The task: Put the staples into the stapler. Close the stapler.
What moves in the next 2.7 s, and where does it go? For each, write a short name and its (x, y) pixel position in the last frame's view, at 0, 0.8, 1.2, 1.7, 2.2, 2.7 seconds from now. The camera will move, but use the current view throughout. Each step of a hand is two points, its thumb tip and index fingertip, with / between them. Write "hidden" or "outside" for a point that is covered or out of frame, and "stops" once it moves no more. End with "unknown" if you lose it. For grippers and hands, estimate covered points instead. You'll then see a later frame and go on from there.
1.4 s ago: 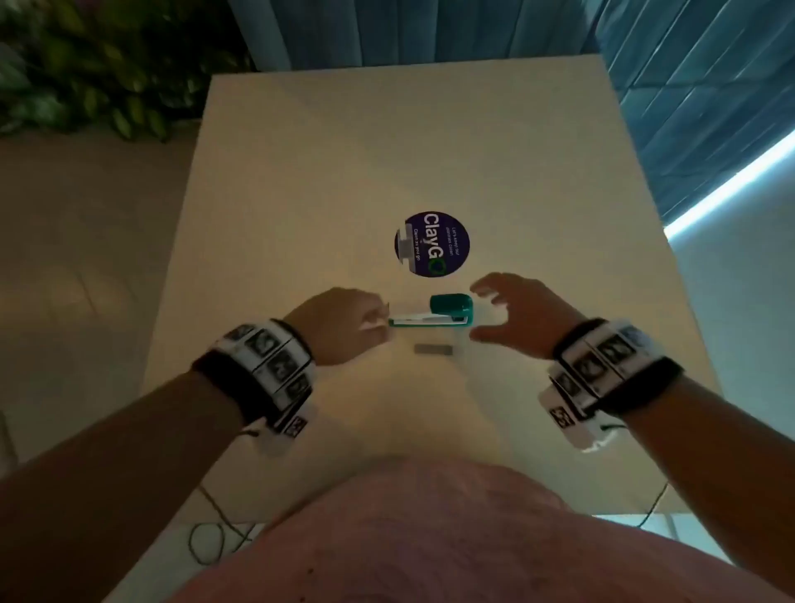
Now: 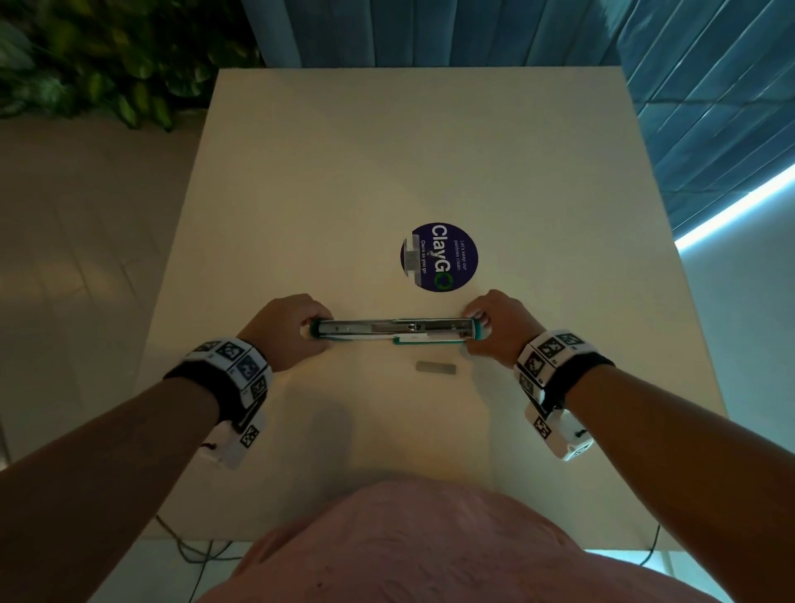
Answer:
teal and white stapler: (410, 331) (408, 328) (406, 329) (403, 329) (408, 328) (449, 325)
silver strip of staples: (436, 367) (442, 339) (446, 325) (447, 326) (446, 327) hidden
left hand: (331, 345)/(332, 324) (331, 344)/(331, 324) (331, 343)/(332, 324) (331, 343)/(332, 323) (342, 331)/(342, 304) (453, 333)/(458, 309)
right hand: (466, 349)/(464, 322) (429, 368)/(426, 366) (440, 322)/(438, 325) (438, 328)/(432, 319) (466, 339)/(462, 322) (464, 339)/(462, 323)

